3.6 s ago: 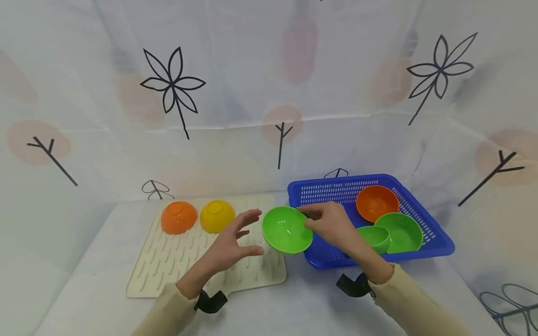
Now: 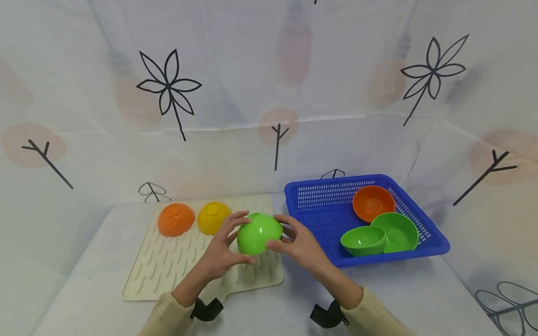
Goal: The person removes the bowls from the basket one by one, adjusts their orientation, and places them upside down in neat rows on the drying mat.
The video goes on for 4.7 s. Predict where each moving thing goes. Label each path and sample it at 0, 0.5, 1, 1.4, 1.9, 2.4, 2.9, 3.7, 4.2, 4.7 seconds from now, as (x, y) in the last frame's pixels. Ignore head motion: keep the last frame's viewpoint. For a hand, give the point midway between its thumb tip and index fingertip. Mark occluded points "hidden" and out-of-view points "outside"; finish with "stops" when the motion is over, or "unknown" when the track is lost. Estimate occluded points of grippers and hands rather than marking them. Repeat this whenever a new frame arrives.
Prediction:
green plastic bowl: (259, 233) (254, 233) (254, 235) (251, 233) (251, 226) (252, 221) (251, 216) stops
left hand: (263, 240) (259, 242) (257, 241) (256, 239) (257, 230) (255, 219) (255, 215) stops
right hand: (277, 230) (272, 231) (270, 234) (269, 233) (267, 229) (268, 222) (267, 217) (267, 222) (278, 214) (344, 188)

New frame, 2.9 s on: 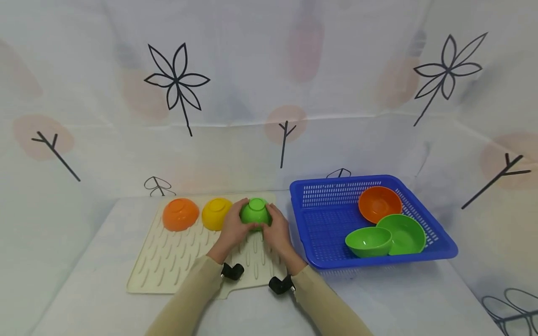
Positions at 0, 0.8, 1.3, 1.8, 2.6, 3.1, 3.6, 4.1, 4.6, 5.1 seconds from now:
green plastic bowl: (403, 233) (403, 233) (403, 233) (403, 233) (402, 234) (402, 232) (404, 213) (380, 211) (346, 218) (321, 225)
right hand: (271, 214) (271, 220) (283, 212) (351, 188) (406, 215) (417, 216) (428, 199) (402, 199) (368, 206) (342, 211)

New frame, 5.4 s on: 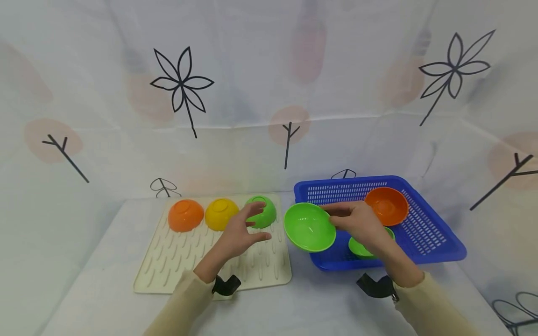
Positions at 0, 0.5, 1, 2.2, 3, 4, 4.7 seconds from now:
green plastic bowl: (310, 228) (285, 230) (273, 233) (270, 233) (267, 231) (268, 234) (268, 238)
left hand: (276, 220) (279, 232) (269, 234) (264, 236) (261, 236) (271, 245) (268, 237)
right hand: (333, 214) (310, 218) (299, 223) (297, 224) (293, 223) (284, 222) (284, 227)

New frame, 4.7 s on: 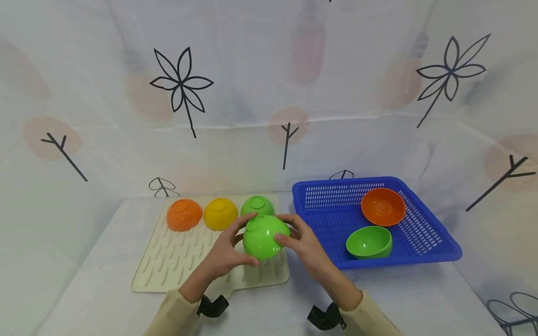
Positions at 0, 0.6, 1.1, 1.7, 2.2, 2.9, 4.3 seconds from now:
green plastic bowl: (266, 237) (261, 239) (250, 242) (234, 249) (209, 248) (180, 251) (174, 253)
left hand: (266, 237) (264, 241) (253, 244) (238, 248) (214, 247) (185, 244) (178, 248)
right hand: (282, 227) (280, 231) (267, 243) (251, 248) (230, 251) (196, 266) (235, 234)

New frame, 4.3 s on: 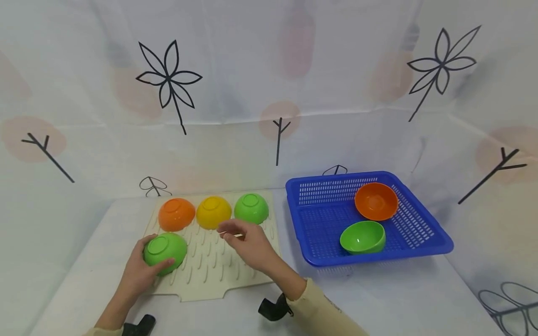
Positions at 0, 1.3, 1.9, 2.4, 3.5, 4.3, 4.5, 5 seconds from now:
green plastic bowl: (363, 238) (363, 238) (363, 238) (363, 236) (346, 209) (319, 218) (309, 225) (287, 237)
right hand: (227, 232) (362, 186) (372, 219) (378, 224) (365, 198) (341, 205) (331, 211) (309, 222)

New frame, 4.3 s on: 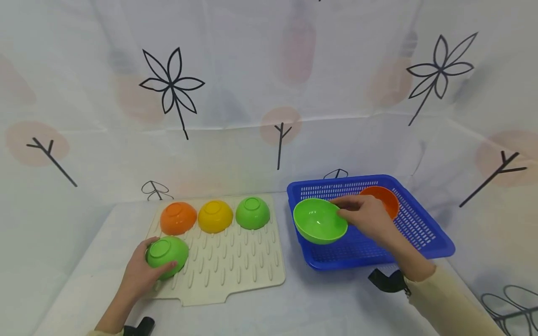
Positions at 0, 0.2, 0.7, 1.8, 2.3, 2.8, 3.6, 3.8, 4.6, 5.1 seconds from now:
green plastic bowl: (320, 221) (311, 229) (289, 241) (270, 244) (270, 244) (270, 247) (268, 245) (267, 245) (259, 236) (260, 239)
left hand: (172, 251) (172, 251) (174, 243) (259, 245) (267, 245) (268, 247) (263, 246) (261, 248) (252, 244) (257, 248)
right hand: (342, 208) (333, 215) (311, 226) (293, 231) (294, 231) (294, 232) (294, 237) (294, 238) (294, 233) (285, 233)

